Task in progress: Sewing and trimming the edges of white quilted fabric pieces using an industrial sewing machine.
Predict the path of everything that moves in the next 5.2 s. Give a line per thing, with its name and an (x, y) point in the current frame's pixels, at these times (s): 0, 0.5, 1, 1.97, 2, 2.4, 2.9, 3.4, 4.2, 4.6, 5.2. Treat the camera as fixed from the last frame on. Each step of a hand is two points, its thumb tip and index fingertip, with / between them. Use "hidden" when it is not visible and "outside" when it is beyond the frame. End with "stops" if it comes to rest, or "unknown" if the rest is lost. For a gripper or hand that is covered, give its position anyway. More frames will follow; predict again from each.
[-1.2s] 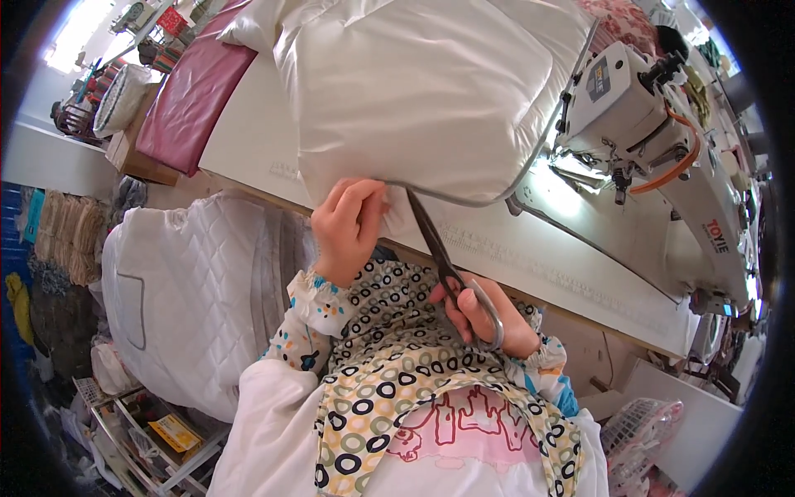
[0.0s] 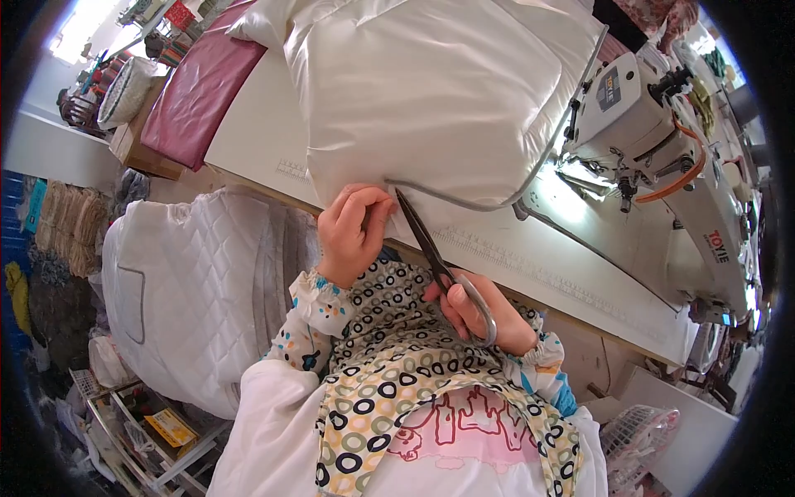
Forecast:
white satin fabric piece with gray trim: (429, 97) (429, 96) (429, 101) (455, 7) outside outside hidden hidden hidden hidden hidden
large metal tailor scissors: (441, 271) (450, 272) (448, 274) (617, 295) (624, 288) (632, 279) (643, 271) (615, 271) (607, 254) (622, 250) (615, 248)
left hand: (384, 200)/(382, 197) (388, 191)/(385, 187) (385, 199)/(382, 194) (377, 109)/(394, 55) (385, 99)/(399, 46) (441, 20)/outside (492, 42)/(473, 54) (507, 135)/(514, 113) (500, 139)/(502, 136) (502, 132)/(506, 131) (507, 128)/(508, 127)
right hand: (453, 282)/(432, 300) (468, 280)/(440, 303) (466, 278)/(440, 307) (580, 320)/(603, 313) (585, 313)/(608, 309) (611, 294)/(632, 293) (627, 290)/(649, 279) (609, 274)/(579, 262) (596, 246)/(565, 248) (610, 243)/(578, 243) (607, 247)/(579, 248)

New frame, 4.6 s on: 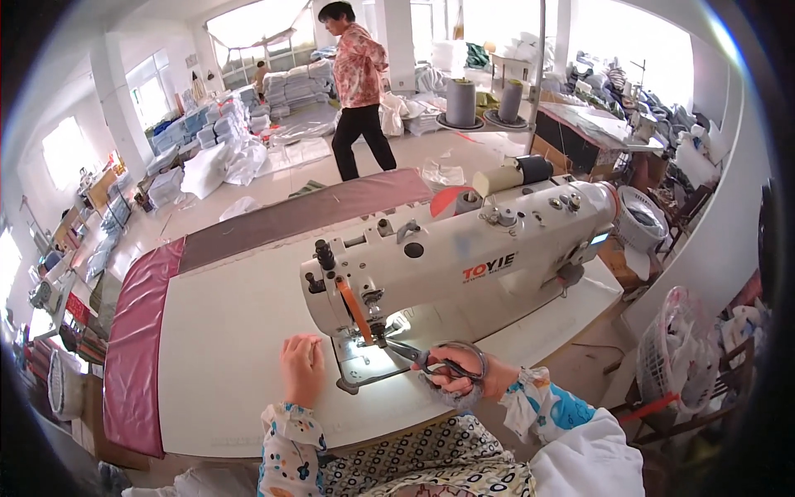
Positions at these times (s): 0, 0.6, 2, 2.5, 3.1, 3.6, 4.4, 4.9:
large metal tailor scissors: (422, 359) (420, 363) (474, 339) stops
left hand: (318, 346)/(319, 343) (317, 342)/(317, 340) (347, 353)/(343, 352) (357, 345)/(355, 345) (343, 348)/(338, 351) (346, 336)/(343, 316) (346, 321)/(342, 300) (306, 363)/(303, 381)
right hand: (433, 349)/(415, 369) (432, 354)/(417, 372) (592, 203)/(605, 191) (650, 169)/(647, 163) (612, 228)/(616, 207) (455, 376)/(452, 369) (431, 376)/(428, 372) (420, 388)/(420, 384)

